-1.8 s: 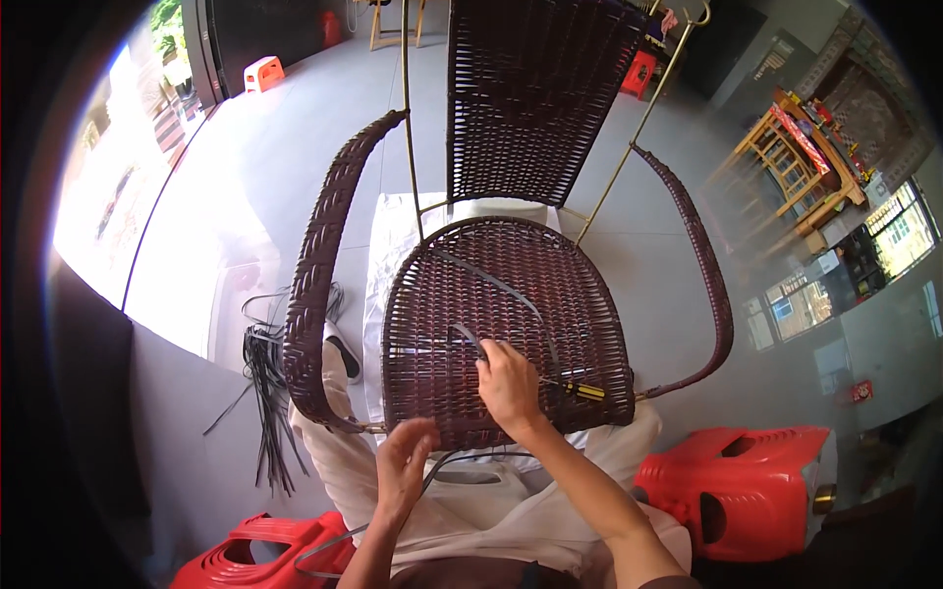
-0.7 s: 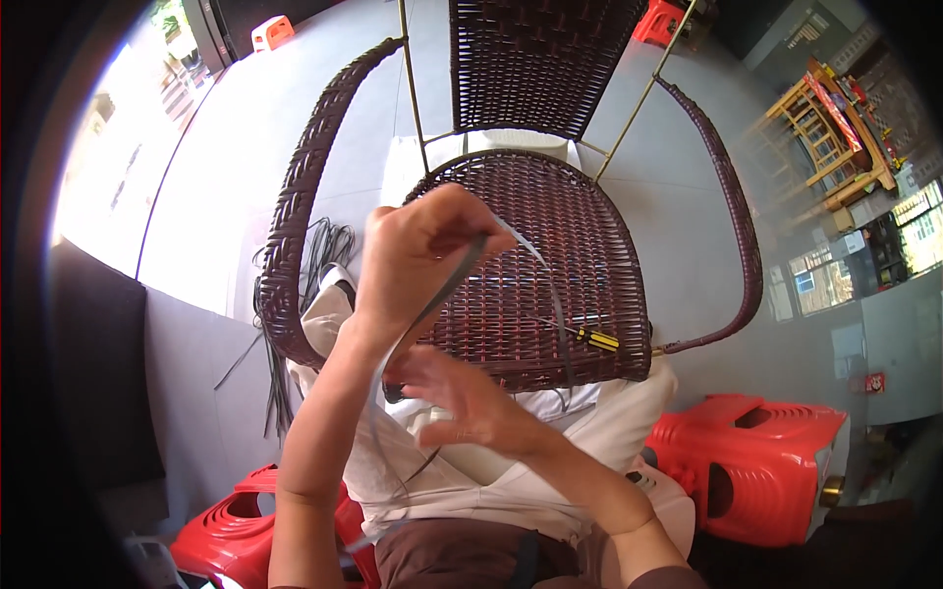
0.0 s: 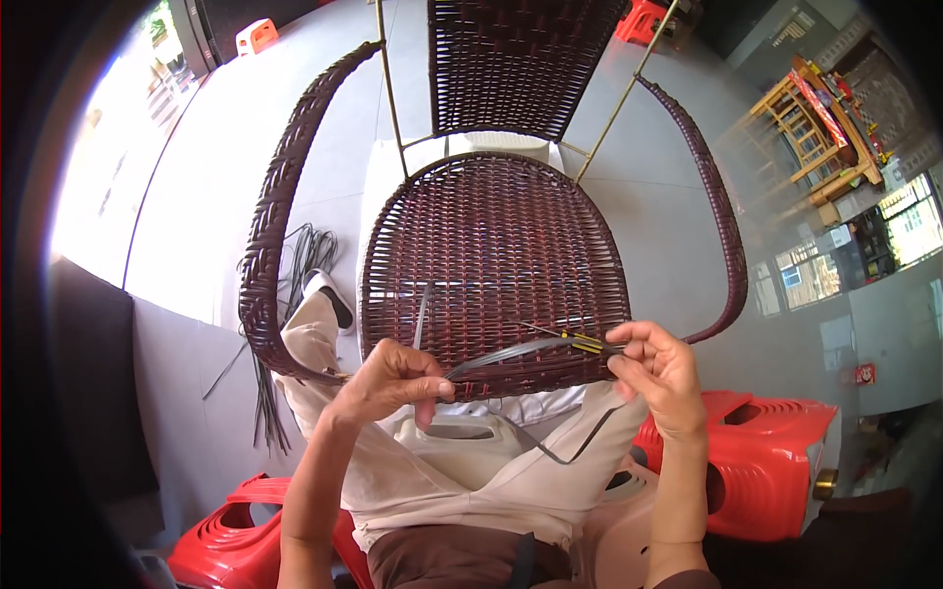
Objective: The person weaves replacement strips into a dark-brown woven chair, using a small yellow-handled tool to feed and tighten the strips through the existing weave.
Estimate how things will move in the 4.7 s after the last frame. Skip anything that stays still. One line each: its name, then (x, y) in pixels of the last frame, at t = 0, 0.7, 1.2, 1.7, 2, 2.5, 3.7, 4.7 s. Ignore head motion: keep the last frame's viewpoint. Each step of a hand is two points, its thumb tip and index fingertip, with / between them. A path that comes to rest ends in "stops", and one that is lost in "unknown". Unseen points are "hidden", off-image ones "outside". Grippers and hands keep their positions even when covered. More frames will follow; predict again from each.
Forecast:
long gray plastic weaving strip: (516, 350) (473, 436) (613, 439) (512, 420) (501, 435) (500, 454) (423, 483) (520, 469)
left hand: (454, 390)/(443, 401) (425, 446)/(422, 445) (404, 442)/(407, 438) (500, 432)/(506, 420) (388, 465)/(388, 471) (312, 503)/(313, 509) (393, 489)/(399, 485) (318, 466)/(327, 436)
right hand: (607, 376)/(611, 337) (522, 432)/(522, 429) (792, 407)/(788, 407) (528, 420)/(537, 418) (609, 398)/(606, 405) (653, 390)/(643, 389) (446, 482)/(447, 481) (594, 445)/(594, 447)

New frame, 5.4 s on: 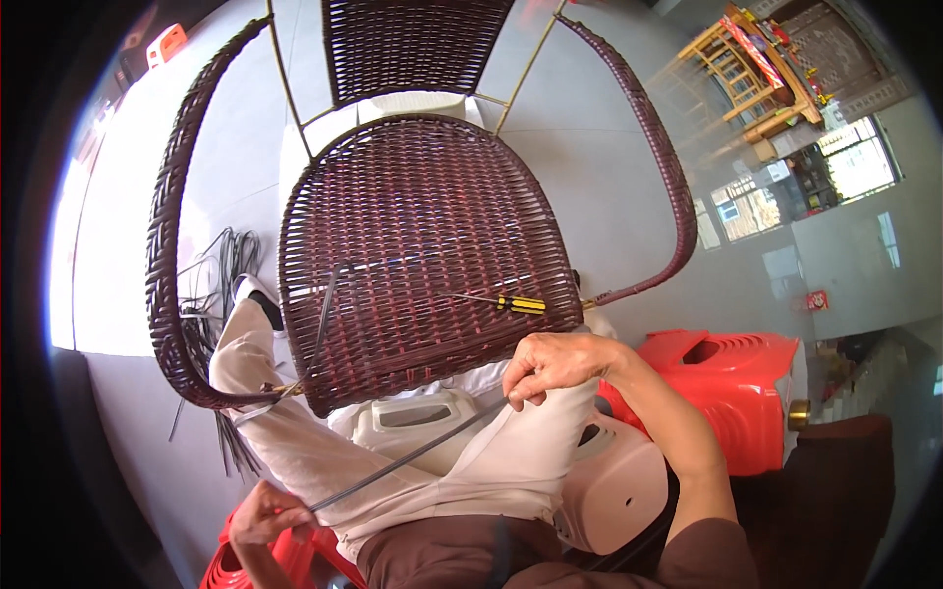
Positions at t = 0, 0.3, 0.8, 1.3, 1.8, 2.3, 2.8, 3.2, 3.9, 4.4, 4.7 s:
yellow-handled screwdriver: (502, 302) (502, 302) (502, 302) (502, 302) (502, 302) (504, 298) (491, 269) (384, 272) (375, 304) (393, 283) (377, 285)
long gray plastic weaving strip: (413, 455) (404, 456) (501, 409) (508, 412) (280, 396) (294, 257) (354, 275) (343, 287) (342, 282) (364, 301) (360, 295)
left hand: (311, 516)/(313, 527) (269, 536)/(277, 545) (266, 540)/(268, 534) (277, 542)/(271, 528) (430, 420)/(425, 388) (293, 251)/(324, 250) (360, 284)/(368, 279) (347, 292)/(357, 281) (333, 256)/(343, 254) (359, 292)/(362, 292) (354, 285)/(363, 294)
right hand: (516, 401)/(520, 408) (530, 386)/(532, 395) (569, 370)/(570, 375) (614, 350)/(609, 349) (436, 401)/(434, 397) (501, 310)/(508, 282) (475, 284)/(489, 272) (369, 284)/(381, 288) (359, 323)/(361, 332) (403, 300)/(404, 292) (395, 308)/(393, 285)

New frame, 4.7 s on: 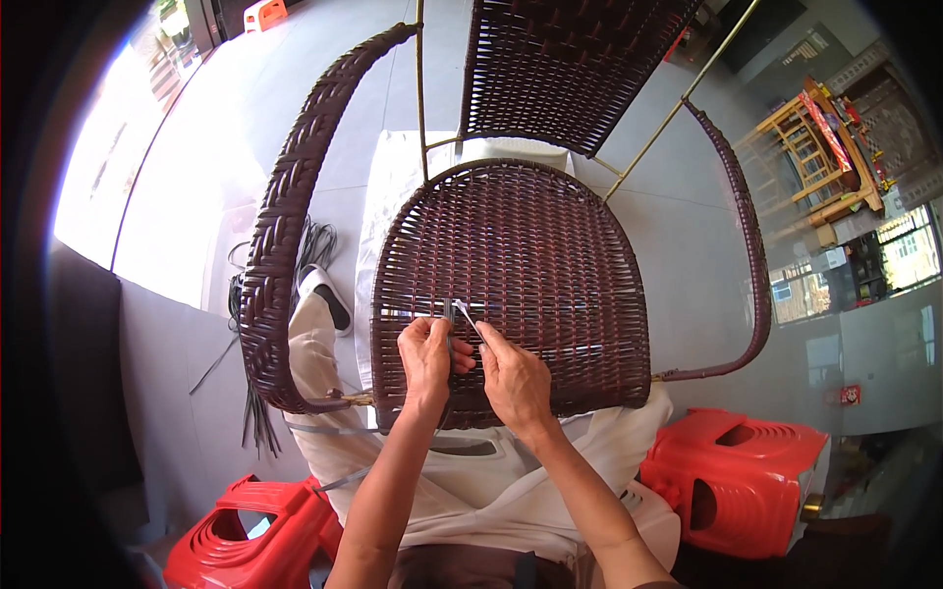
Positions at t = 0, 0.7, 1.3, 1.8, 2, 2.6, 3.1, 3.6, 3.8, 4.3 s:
right hand: (484, 349)/(485, 326) (479, 349)/(476, 324) (473, 352)/(475, 325) (479, 354)/(476, 326) (487, 341)/(486, 317) (481, 331)/(478, 315) (472, 341)/(473, 316) (474, 341)/(475, 317) (486, 330)/(484, 309) (483, 318)/(479, 305)

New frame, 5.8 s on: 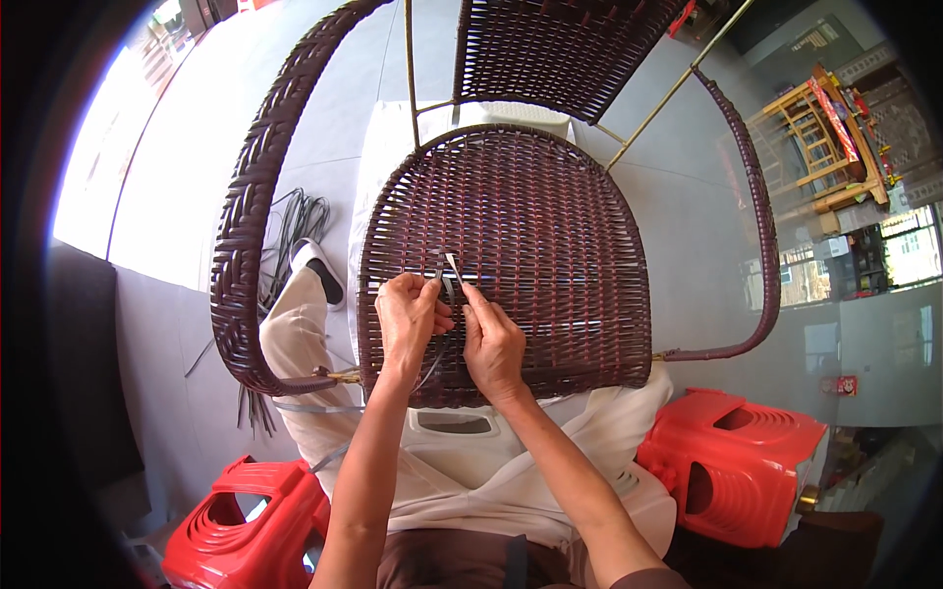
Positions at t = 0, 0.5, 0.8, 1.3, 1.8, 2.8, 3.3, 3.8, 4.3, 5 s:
right hand: (468, 308)/(469, 283) (478, 293)/(477, 275) (478, 277)/(474, 267) (469, 297)/(469, 275) (470, 300)/(470, 275) (470, 300)/(470, 277) (470, 300)/(470, 278) (469, 300)/(469, 279) (482, 272)/(479, 265) (474, 288)/(474, 268)

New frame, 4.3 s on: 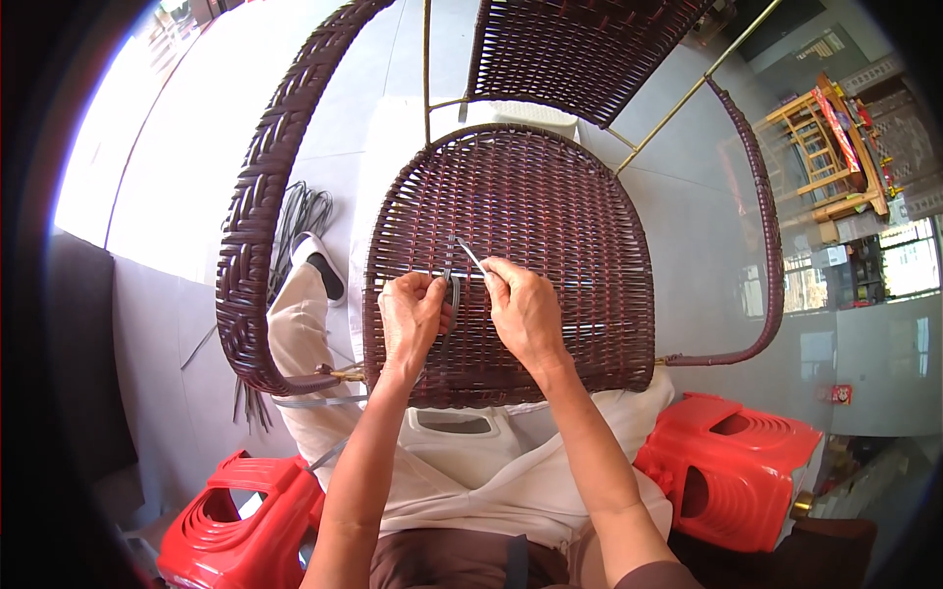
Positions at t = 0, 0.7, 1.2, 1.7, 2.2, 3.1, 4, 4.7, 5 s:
yellow-handled screwdriver: (476, 262) (470, 262) (471, 264) (468, 263) (468, 263) (450, 221) (632, 30) (573, 240) (588, 273)
long gray plastic weaving strip: (452, 290) (452, 289) (451, 283) (451, 281) (453, 287) (451, 283) (458, 228) (443, 279) (440, 280)
left hand: (442, 278)/(443, 290) (445, 279)/(441, 267) (439, 283)/(442, 242) (432, 282)/(439, 240) (437, 269)/(427, 245) (448, 305)/(436, 288) (434, 359)/(434, 353) (397, 385)/(407, 394) (395, 388)/(405, 399)
right hand: (490, 271)/(487, 264) (481, 287)/(481, 267) (479, 288)/(480, 266) (478, 289)/(479, 267) (478, 290)/(478, 268) (453, 238)/(461, 231) (610, 48)/(618, 52) (575, 268)/(586, 247) (544, 259)/(551, 244)

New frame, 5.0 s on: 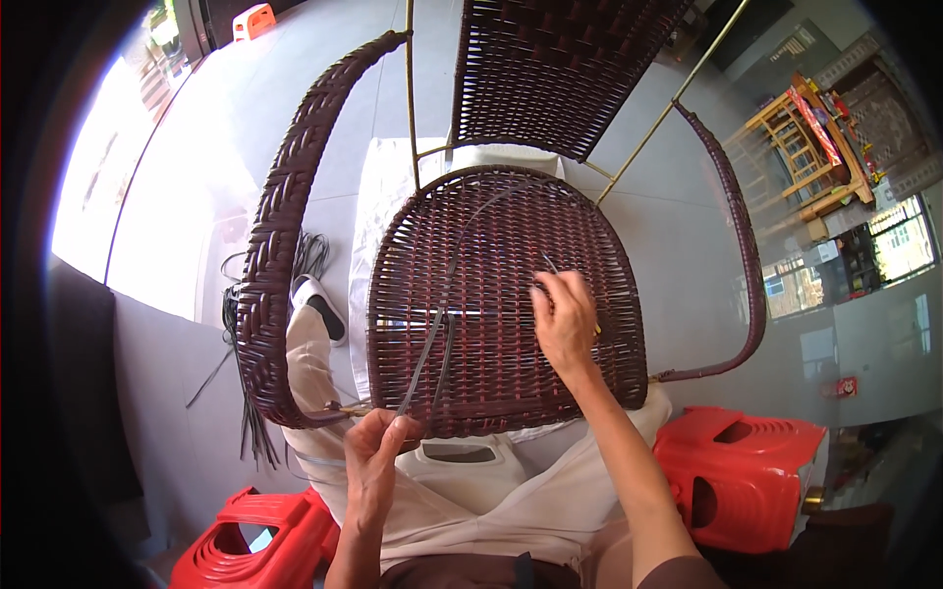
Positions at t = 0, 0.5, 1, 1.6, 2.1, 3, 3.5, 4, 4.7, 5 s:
left hand: (402, 419)/(412, 429) (404, 430)/(416, 440) (386, 465)/(397, 470) (445, 528)/(461, 535) (445, 526)/(456, 533) (438, 519)/(448, 524) (422, 524)/(435, 534) (427, 528)/(440, 537) (427, 531)/(442, 539) (429, 521)/(442, 523)
right hand: (535, 292)/(540, 278) (450, 247)/(454, 244) (459, 245)/(452, 252) (482, 170)/(477, 179) (456, 239)/(461, 244) (508, 153)/(504, 166) (586, 60)/(573, 73) (465, 251)/(464, 250) (454, 255)/(455, 256) (511, 133)/(509, 140)

